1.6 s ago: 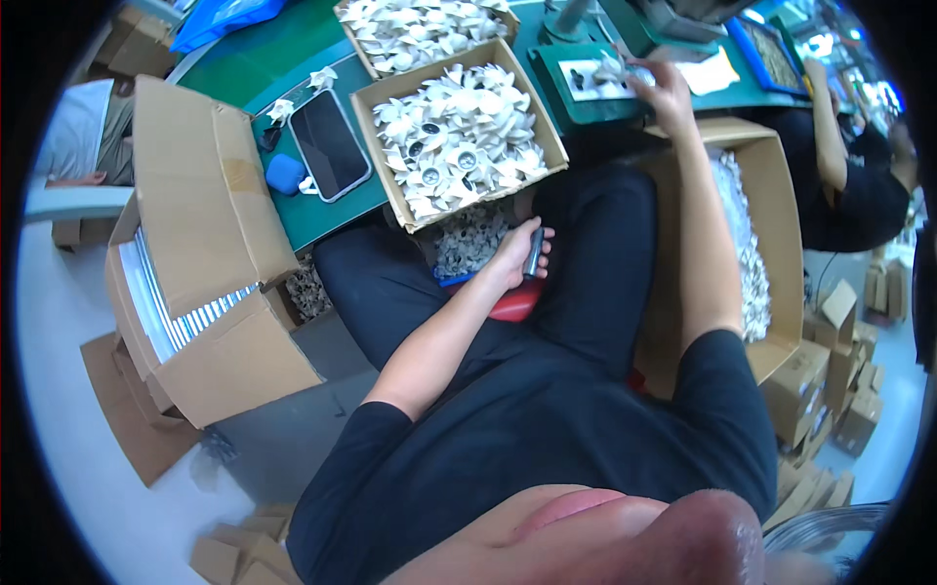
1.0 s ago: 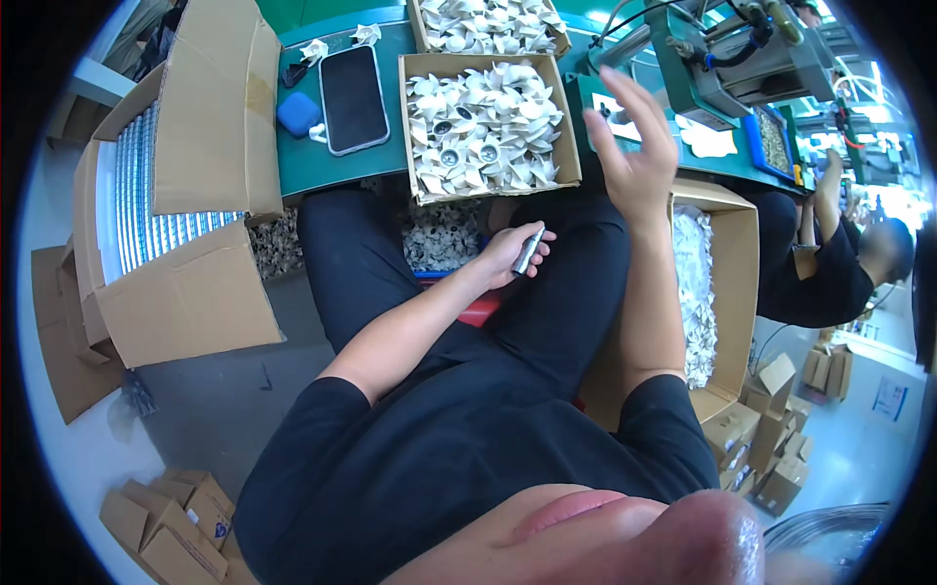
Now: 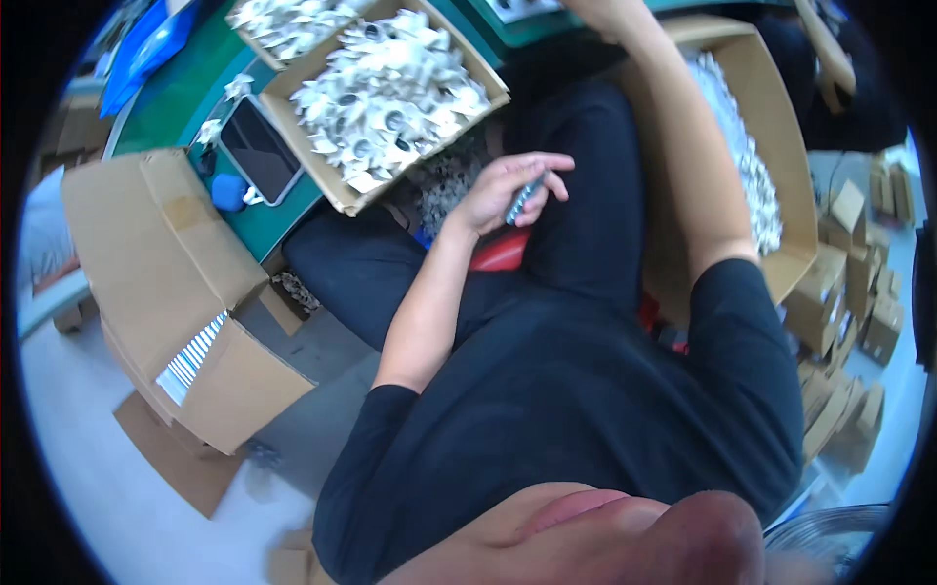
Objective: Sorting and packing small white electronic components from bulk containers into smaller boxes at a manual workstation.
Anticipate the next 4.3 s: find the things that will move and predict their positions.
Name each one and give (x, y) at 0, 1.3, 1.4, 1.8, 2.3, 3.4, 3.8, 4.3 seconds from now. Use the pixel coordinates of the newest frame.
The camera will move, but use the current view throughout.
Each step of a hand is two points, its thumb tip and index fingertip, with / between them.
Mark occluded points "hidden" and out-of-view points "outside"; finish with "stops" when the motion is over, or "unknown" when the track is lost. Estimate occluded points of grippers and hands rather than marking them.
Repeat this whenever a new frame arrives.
stack of metal rings: (523, 199) (526, 211) (523, 211) (523, 211) (518, 206) (514, 179) (512, 199) (519, 192)
white plastic fan impeller: hidden (681, 39) outside outside outside hidden hidden hidden
left hand: (539, 165)/(568, 168) (551, 175)/(567, 181) (547, 177)/(562, 183) (545, 180)/(562, 183) (539, 176)/(553, 182) (503, 152)/(536, 165) (509, 169)/(543, 188) (517, 166)/(546, 179)
right hand: outside (690, 41)/(680, 22) outside outside outside (458, 14)/outside (531, 169)/(517, 158) outside

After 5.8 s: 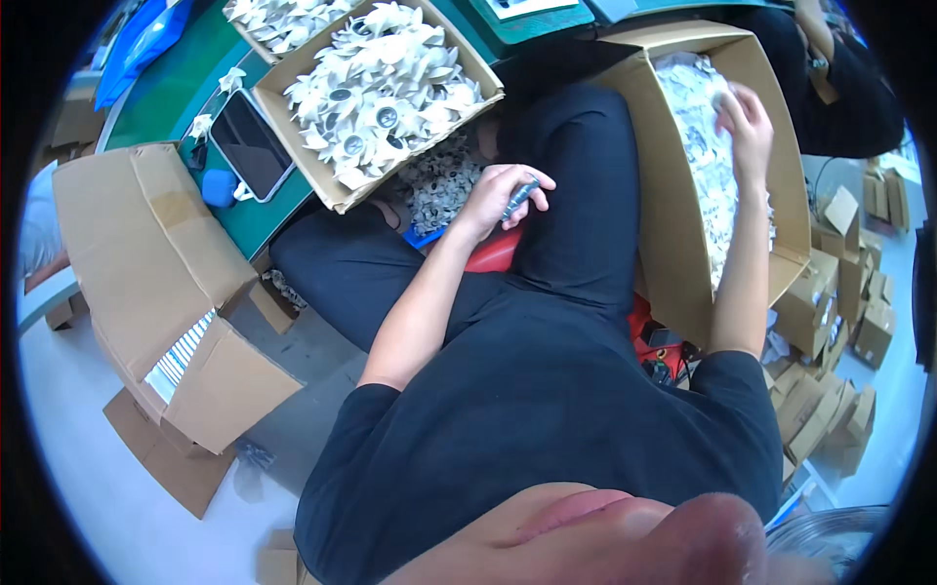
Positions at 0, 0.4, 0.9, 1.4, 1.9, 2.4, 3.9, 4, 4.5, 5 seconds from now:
stack of metal rings: (520, 197) (513, 195) (511, 193) (514, 192) (508, 174) (514, 167) (522, 191) (519, 191) (528, 190) (551, 185)
white plastic fan impeller: (722, 99) outside outside outside outside (451, 71) hidden hidden hidden hidden
white plastic fan impeller: hidden hidden hidden hidden hidden hidden hidden (720, 228) (724, 217) (710, 179)
left hand: (525, 172)/(548, 185) (517, 171)/(539, 183) (515, 170)/(537, 182) (521, 173)/(539, 182) (508, 156)/(512, 154) (514, 150)/(522, 149) (526, 169)/(538, 167) (524, 170)/(535, 168) (532, 174)/(537, 170) (550, 172)/(557, 170)
right hand: (724, 96)/(718, 87) outside outside outside outside (496, 50)/(497, 15) (745, 205)/(747, 195) (720, 228)/(722, 215) (722, 220)/(727, 213) outside

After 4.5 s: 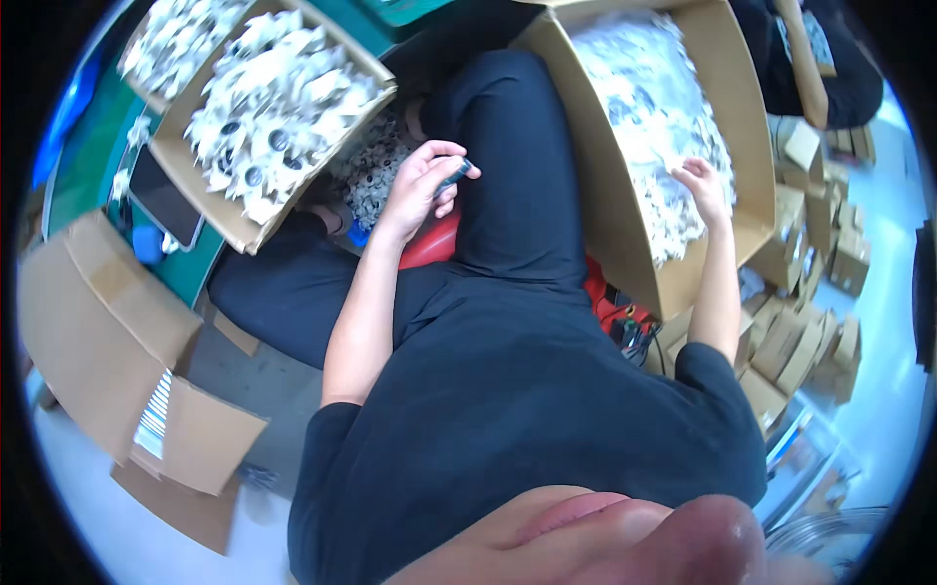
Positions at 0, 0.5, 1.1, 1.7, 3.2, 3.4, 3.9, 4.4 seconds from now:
stack of metal rings: (452, 175) (474, 167) (428, 192) (445, 196) (433, 150) (431, 151) (413, 164) (441, 168)
white plastic fan impeller: (676, 165) (655, 130) (602, 59) outside outside (234, 161) hidden hidden
small metal ring: hidden hidden hidden hidden hidden hidden (435, 30) outside
left hand: (453, 157)/(459, 152) (471, 153)/(479, 149) (430, 167)/(458, 168) (447, 179)/(466, 178) (427, 138)/(439, 120) (425, 142)/(437, 120) (401, 155)/(421, 117) (440, 155)/(457, 129)
right hand: (675, 169)/(679, 161) outside (605, 63)/(599, 43) outside (399, 2)/outside (331, 72)/(300, 32) (436, 35)/(426, 22) outside

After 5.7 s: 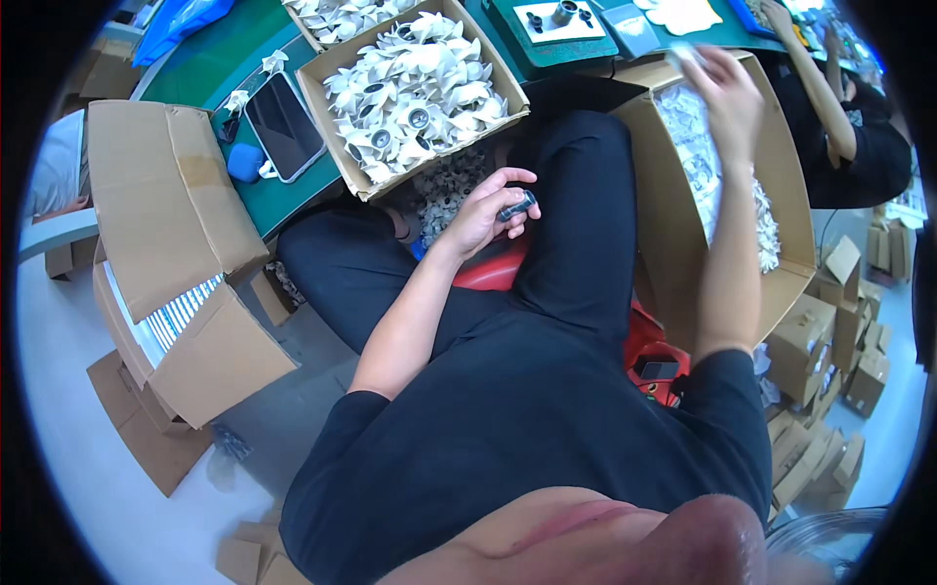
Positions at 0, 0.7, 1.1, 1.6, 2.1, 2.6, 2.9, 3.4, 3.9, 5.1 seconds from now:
stack of metal rings: (515, 206) (502, 203) (510, 201) (516, 191) (512, 187) (523, 188) (520, 199) (526, 216) (530, 217) (519, 197)
white plastic fan impeller: (682, 58) (565, 10) (588, 6) (580, 20) hidden hidden hidden hidden hidden hidden
white plastic fan impeller: hidden hidden hidden hidden hidden hidden hidden (713, 253) (734, 135) (580, 9)
small metal ring: hidden hidden hidden hidden (533, 173) (547, 62) (552, 5) (544, 2) hidden hidden
left hand: (519, 192)/(533, 178) (502, 191)/(515, 179) (511, 185)/(521, 175) (517, 178)/(523, 168) (506, 169)/(527, 150) (526, 176)/(548, 158) (521, 184)/(541, 169) (528, 200)/(547, 188) (535, 199)/(551, 190) (518, 184)/(529, 175)
right hand: (690, 66)/(699, 53) (573, 13)/outside outside (561, 26)/outside (527, 172)/(516, 151) (573, 5)/outside (572, 15)/(584, 6) (712, 246)/(719, 251) (734, 140)/(736, 129) outside

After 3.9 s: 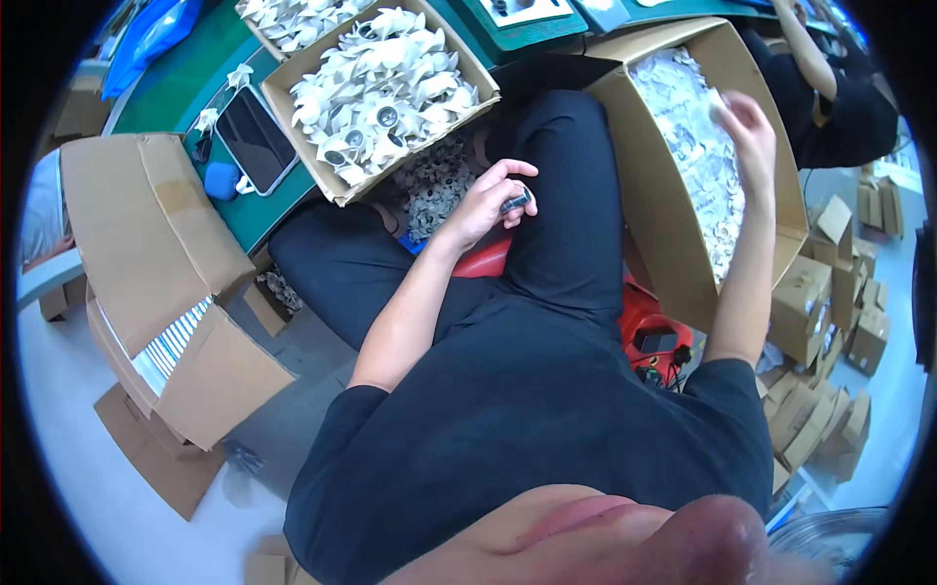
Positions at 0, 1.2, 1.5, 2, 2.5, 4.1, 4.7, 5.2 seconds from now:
stack of metal rings: (515, 202) (503, 183) (505, 171) (512, 165) (501, 179) (519, 172) stops
white plastic fan impeller: (717, 105) outside outside (395, 57) hidden hidden hidden hidden
small metal ring: hidden hidden hidden hidden (512, 165) outside outside outside
left hand: (518, 184)/(535, 173) (500, 170)/(511, 160) (503, 157)/(509, 151) (506, 147)/(513, 141) (498, 156)/(519, 129) (523, 155)/(537, 141) (522, 157)/(538, 144) (525, 160)/(540, 151)
right hand: (717, 111)/(719, 100) outside outside (432, 55)/(416, 22) (520, 166)/(513, 152) outside outside outside

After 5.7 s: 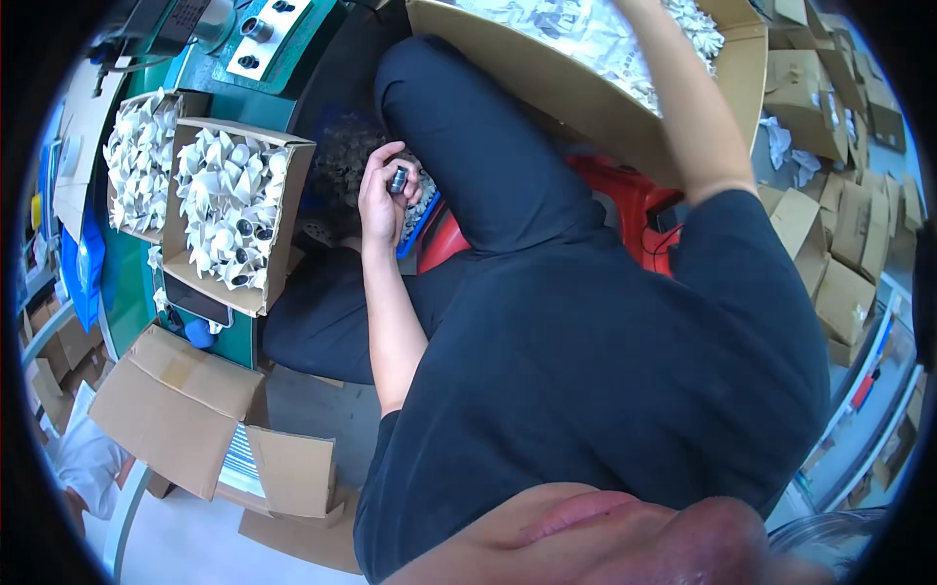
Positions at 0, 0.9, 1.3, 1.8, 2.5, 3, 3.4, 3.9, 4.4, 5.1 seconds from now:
stack of metal rings: (398, 180) (418, 168) (420, 157) (417, 160) (404, 154) (392, 149) (390, 153) (388, 159) (383, 179) (406, 157)
white plastic fan impeller: hidden outside (260, 19) (278, 10) outside hidden hidden hidden hidden hidden
small metal ring: hidden hidden hidden hidden hidden hidden (363, 165) (268, 16) (249, 31) hidden
left hand: (390, 162)/(402, 144) (412, 150)/(423, 135) (410, 146)/(421, 138) (405, 148)/(417, 141) (413, 140)/(415, 138) (377, 145)/(386, 141) (359, 154)/(370, 146) (372, 149)/(380, 146) (370, 162)/(380, 158) (389, 145)/(397, 141)
right hand: outside outside (268, 20)/(248, 12) outside (286, 10)/outside (289, 168)/(262, 165) (369, 165)/(355, 154) (258, 34)/(263, 11) outside (678, 59)/(686, 51)

